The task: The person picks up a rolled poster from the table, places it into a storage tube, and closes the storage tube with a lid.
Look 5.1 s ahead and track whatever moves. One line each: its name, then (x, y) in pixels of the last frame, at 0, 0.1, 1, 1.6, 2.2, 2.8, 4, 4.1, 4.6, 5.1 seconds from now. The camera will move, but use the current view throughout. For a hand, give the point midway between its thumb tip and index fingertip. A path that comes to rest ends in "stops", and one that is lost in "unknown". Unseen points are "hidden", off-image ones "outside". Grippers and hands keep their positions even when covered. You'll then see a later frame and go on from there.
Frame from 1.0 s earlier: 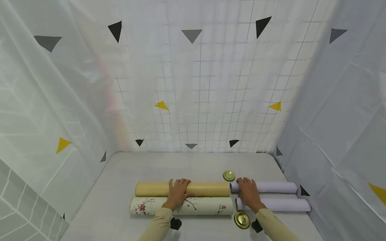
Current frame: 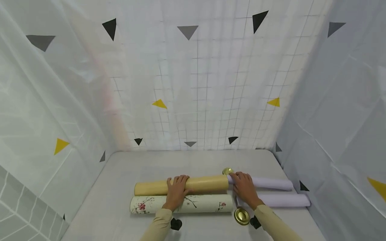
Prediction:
rolled white poster: (261, 183) (260, 182) (257, 182) (257, 182) (253, 181) (252, 181) (246, 182) (246, 182) (245, 183) (242, 183)
right hand: (236, 179) (236, 179) (233, 181) (247, 180) (243, 182) (237, 181) (252, 184) (251, 184) (249, 183) (245, 183)

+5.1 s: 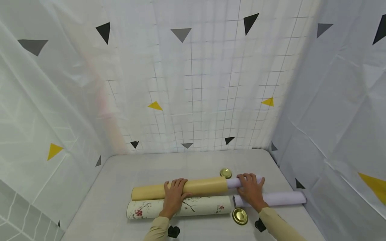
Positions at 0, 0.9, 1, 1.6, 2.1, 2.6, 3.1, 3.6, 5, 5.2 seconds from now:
rolled white poster: (240, 183) (232, 183) (231, 182) (232, 182) (231, 182) (229, 184) hidden hidden hidden hidden
right hand: (242, 183) (234, 182) (235, 182) (239, 182) (234, 184) (231, 185) (231, 185) (230, 186) (233, 181) (231, 181)

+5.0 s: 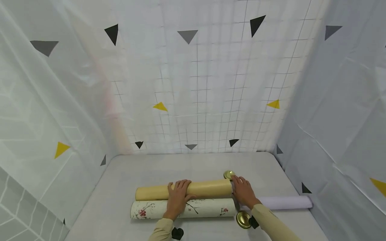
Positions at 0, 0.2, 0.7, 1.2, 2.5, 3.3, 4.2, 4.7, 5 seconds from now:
gold metal lid: (229, 175) (229, 175) (233, 179) (234, 182) (234, 186) (233, 185) (234, 184) (234, 184) hidden

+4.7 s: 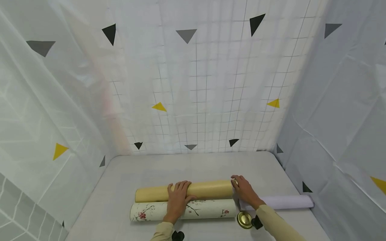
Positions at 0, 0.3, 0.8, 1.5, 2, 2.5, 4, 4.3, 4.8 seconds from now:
right hand: (235, 180) (234, 180) (232, 179) (228, 180) (227, 181) stops

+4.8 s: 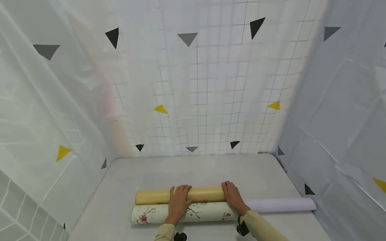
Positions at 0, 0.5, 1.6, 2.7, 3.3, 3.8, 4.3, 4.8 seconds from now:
left hand: (198, 194) (198, 195) (214, 206) (214, 213) (214, 212) (214, 212) (213, 209) (214, 207)
right hand: (227, 185) (227, 185) (229, 183) (248, 198) (251, 204) (243, 202) stops

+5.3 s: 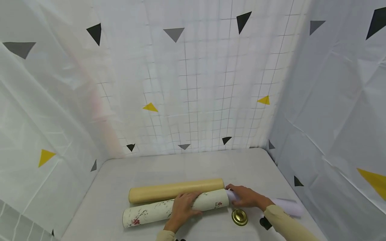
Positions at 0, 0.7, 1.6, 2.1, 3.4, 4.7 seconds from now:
rolled white poster: (264, 203) (261, 200) (258, 199) (255, 198) (248, 197) (235, 199)
right hand: (232, 198) (230, 199) (247, 201) (238, 199) (246, 200) (231, 199)

